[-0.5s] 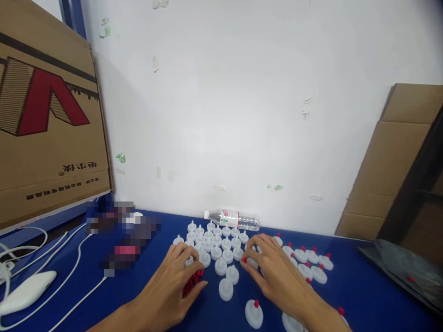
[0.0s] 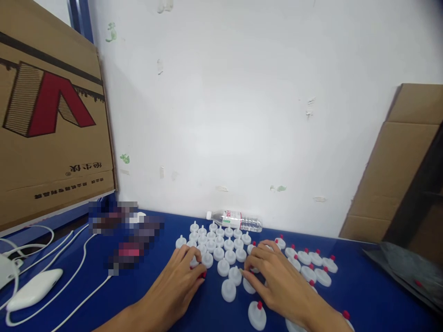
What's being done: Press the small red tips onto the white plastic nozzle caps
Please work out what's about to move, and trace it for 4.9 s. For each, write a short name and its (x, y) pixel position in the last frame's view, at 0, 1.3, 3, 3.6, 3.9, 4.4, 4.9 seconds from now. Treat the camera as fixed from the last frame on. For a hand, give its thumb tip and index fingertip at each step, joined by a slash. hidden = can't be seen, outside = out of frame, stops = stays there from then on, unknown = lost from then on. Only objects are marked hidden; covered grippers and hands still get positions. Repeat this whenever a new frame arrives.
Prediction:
white plastic nozzle cap: (241, 255) (246, 258) (221, 286) (231, 270) (235, 265) (240, 257) (240, 257)
white plastic nozzle cap: (246, 239) (246, 239) (246, 239) hidden hidden hidden (247, 228)
left hand: (196, 275)/(205, 277) (208, 276)/(216, 279) (207, 286)/(216, 294) (197, 283)/(204, 278) (195, 274)/(201, 280) (199, 268)/(206, 274) (197, 264)/(209, 262)
right hand: (245, 268)/(247, 277) (245, 261)/(237, 256) (223, 298)/(211, 301) (248, 253)/(240, 234) (241, 266)/(233, 251) (249, 246)/(242, 239) (243, 227)/(241, 226)

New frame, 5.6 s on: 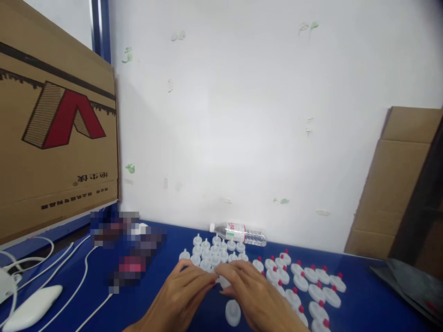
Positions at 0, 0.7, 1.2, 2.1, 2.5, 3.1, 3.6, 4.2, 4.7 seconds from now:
white plastic nozzle cap: (224, 280) (221, 280) (219, 282) (250, 258) (259, 251) (255, 247) (254, 249) stops
white plastic nozzle cap: (243, 258) (243, 258) (243, 258) (243, 258) (243, 258) (243, 258) (243, 255) (225, 283) (220, 281)
left hand: (208, 283)/(221, 281) (209, 284)/(220, 285) (210, 286)/(219, 281) (206, 284)/(212, 295) (203, 290)/(210, 292) (196, 290)/(205, 299) (211, 285)/(215, 287) (208, 283)/(217, 281) (211, 284)/(214, 279)
right hand: (229, 283)/(214, 271) (226, 283)/(216, 278) (225, 294)/(219, 276) (234, 283)/(213, 275) (258, 247)/(255, 244) (259, 243)/(259, 249) (244, 251)/(241, 255) (227, 288)/(213, 277) (222, 298)/(210, 284)

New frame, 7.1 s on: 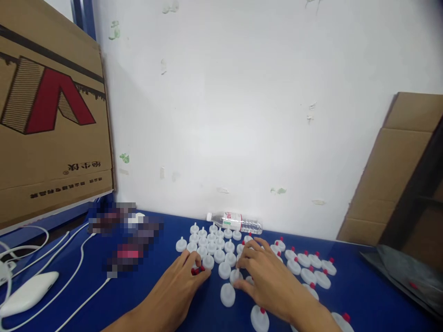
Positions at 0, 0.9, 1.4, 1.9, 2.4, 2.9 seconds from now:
white plastic nozzle cap: (236, 277) (230, 262) (222, 267) (221, 267) (217, 273) (240, 264)
left hand: (185, 284)/(210, 277) (204, 271)/(214, 278) (202, 271)/(219, 267) (204, 272)/(217, 264) (203, 270)/(214, 283) (204, 266)/(213, 266)
right hand: (235, 283)/(238, 274) (234, 269)/(227, 258) (222, 280)/(218, 266) (224, 274)/(213, 257) (221, 280)/(210, 262) (233, 257)/(227, 256)

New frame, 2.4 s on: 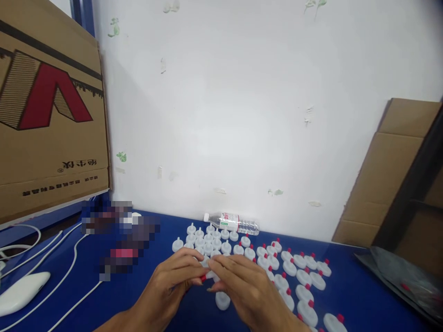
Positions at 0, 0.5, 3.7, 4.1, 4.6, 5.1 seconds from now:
white plastic nozzle cap: (213, 274) (237, 265) hidden (232, 285) stops
white plastic nozzle cap: hidden hidden (211, 267) (240, 245) (240, 237) (234, 239)
left hand: (199, 271)/(210, 284) (200, 267)/(209, 267) (199, 264)/(202, 272) (189, 268)/(200, 264) (191, 275)/(193, 280) (188, 272)/(192, 278)
right hand: (217, 281)/(206, 263) (230, 258)/(223, 257) (199, 273)/(202, 267) (239, 242)/(232, 238) (243, 234)/(238, 235) (231, 224)/(231, 231)

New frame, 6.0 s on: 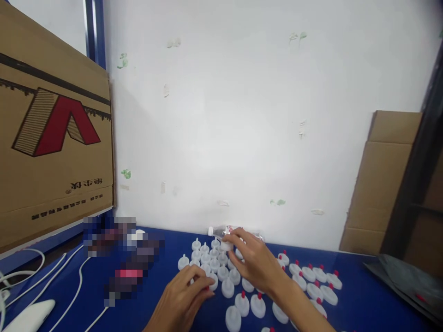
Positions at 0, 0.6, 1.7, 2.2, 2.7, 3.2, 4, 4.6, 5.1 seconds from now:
white plastic nozzle cap: (228, 244) (219, 283) (230, 263) (273, 247) (268, 254) stops
white plastic nozzle cap: (233, 318) (233, 318) (233, 318) (233, 318) (233, 318) (234, 319) (226, 292) (219, 284) (216, 294)
left hand: (211, 286)/(216, 286) (212, 283)/(215, 281) (207, 279)/(210, 290) (203, 307)/(213, 299) (190, 308)/(216, 306) (204, 295)/(219, 304) (213, 298)/(223, 298) (222, 303)/(213, 272) (224, 320)/(231, 305)
right hand: (232, 250)/(222, 244) (228, 285)/(215, 288) (239, 272)/(224, 265) (268, 241)/(267, 244) (270, 243)/(266, 242) (229, 319)/(234, 304) (224, 296)/(218, 294) (225, 295)/(213, 294) (226, 304)/(212, 311)

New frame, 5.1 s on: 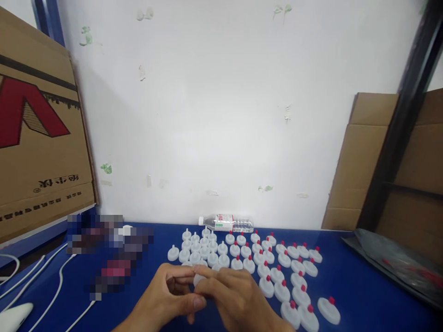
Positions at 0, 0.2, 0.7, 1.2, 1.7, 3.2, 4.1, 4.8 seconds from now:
white plastic nozzle cap: (200, 280) (201, 280) (215, 287) (205, 309) stops
white plastic nozzle cap: (217, 273) (217, 273) (217, 273) (217, 273) (217, 269) (200, 263) (203, 275) (228, 266)
left hand: (207, 304)/(217, 289) (209, 297)/(218, 283) (194, 271)/(195, 284) (190, 279)/(199, 279) (192, 279)/(198, 285) (196, 280)/(198, 279) (192, 291)/(202, 266) (192, 267)/(200, 269)
right hand: (210, 288)/(197, 297) (208, 286)/(199, 295) (210, 292)/(211, 288) (213, 271)/(211, 272) (210, 277)/(209, 270) (204, 294)/(200, 296) (180, 319)/(194, 298) (221, 263)/(219, 267)

